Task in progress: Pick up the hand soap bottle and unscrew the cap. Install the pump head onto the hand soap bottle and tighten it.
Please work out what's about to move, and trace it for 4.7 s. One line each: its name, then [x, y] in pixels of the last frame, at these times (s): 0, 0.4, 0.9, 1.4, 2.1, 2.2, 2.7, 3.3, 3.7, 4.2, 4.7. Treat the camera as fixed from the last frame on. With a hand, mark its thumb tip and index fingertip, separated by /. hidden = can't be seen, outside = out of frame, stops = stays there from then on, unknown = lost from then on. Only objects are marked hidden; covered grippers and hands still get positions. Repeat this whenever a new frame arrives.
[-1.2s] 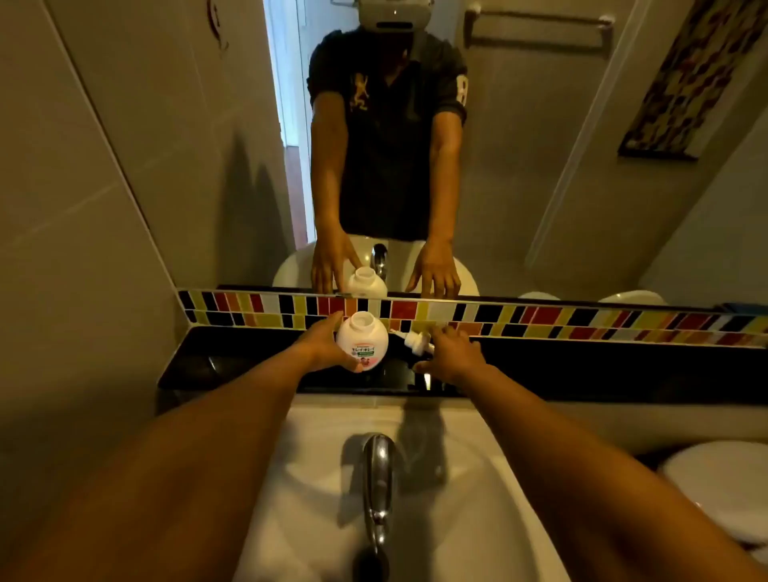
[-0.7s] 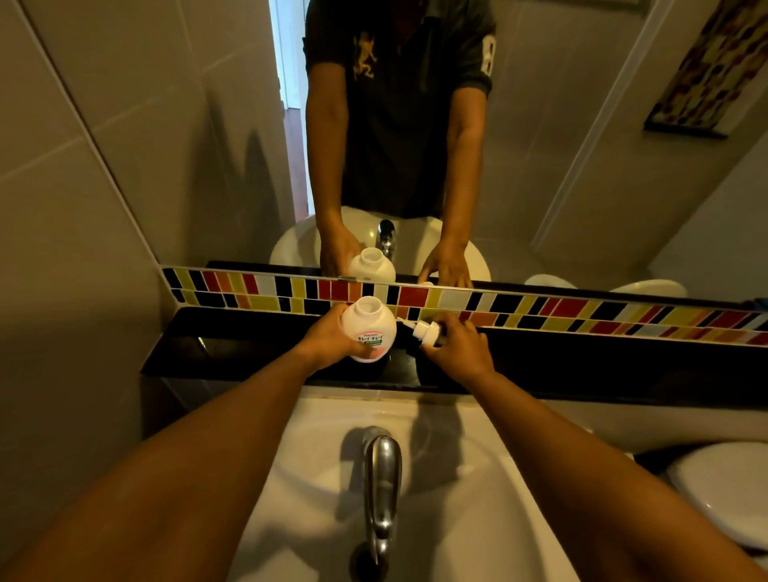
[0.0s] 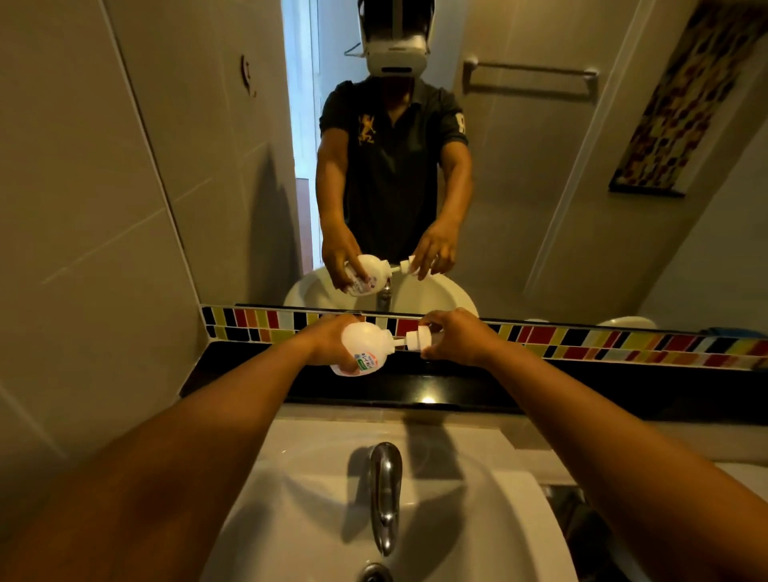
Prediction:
white hand soap bottle: [362, 348] [375, 359] [389, 351] [399, 345] [407, 345] [407, 344] [404, 340] [404, 346] [400, 347] [398, 347] [407, 352]
white pump head: [420, 340] [423, 340] [432, 319] [437, 297] [452, 295] [451, 294] [440, 287] [440, 304] stops
left hand: [357, 371]/[360, 327] [368, 383]/[373, 337] [389, 372]/[389, 335] [402, 352]/[399, 335] [409, 350]/[408, 336] [408, 351]/[409, 336] [405, 346]/[403, 331] [406, 355]/[402, 336] [401, 356]/[398, 334] [401, 354]/[398, 336] [409, 359]/[408, 342]
right hand: [420, 356]/[419, 323] [424, 359]/[417, 328] [419, 343]/[422, 288] [424, 311]/[419, 310] [427, 290]/[426, 312] [429, 294]/[424, 303] [427, 306]/[420, 305] [421, 308]/[419, 323] [415, 313]/[414, 318] [414, 312]/[412, 320] [414, 309]/[418, 318]

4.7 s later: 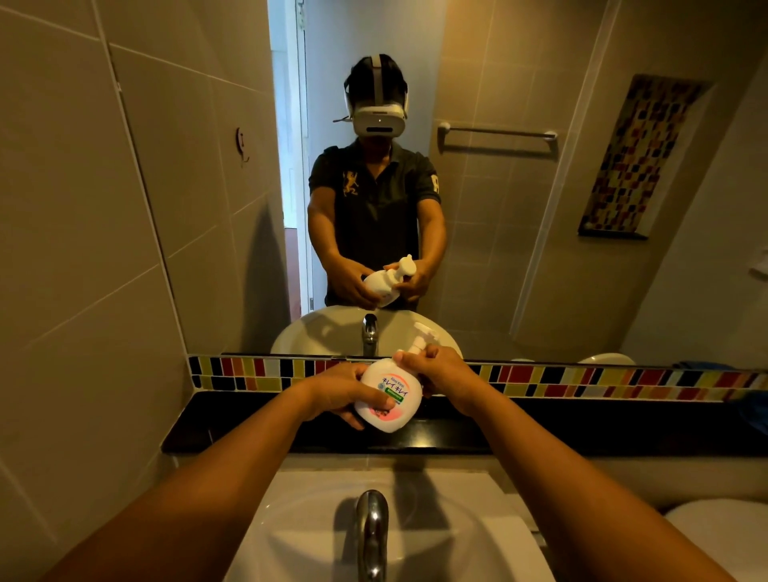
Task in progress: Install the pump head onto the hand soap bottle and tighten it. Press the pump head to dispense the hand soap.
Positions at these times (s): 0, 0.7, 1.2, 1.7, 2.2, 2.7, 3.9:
white hand soap bottle: [389, 395] [394, 398] [401, 396] [390, 396] [380, 403] stops
white pump head: [419, 342] [424, 343] [425, 343] [404, 348] [387, 365] [379, 369] [376, 365]
left hand: [390, 401]/[390, 385] [396, 405]/[395, 387] [406, 407]/[395, 379] [394, 408]/[384, 384] [384, 422]/[373, 388] stops
right hand: [394, 353]/[398, 361] [391, 352]/[398, 355] [395, 354]/[405, 353] [386, 368]/[392, 362] [386, 424]/[388, 390] [382, 422]/[386, 390] [382, 354]/[370, 355]

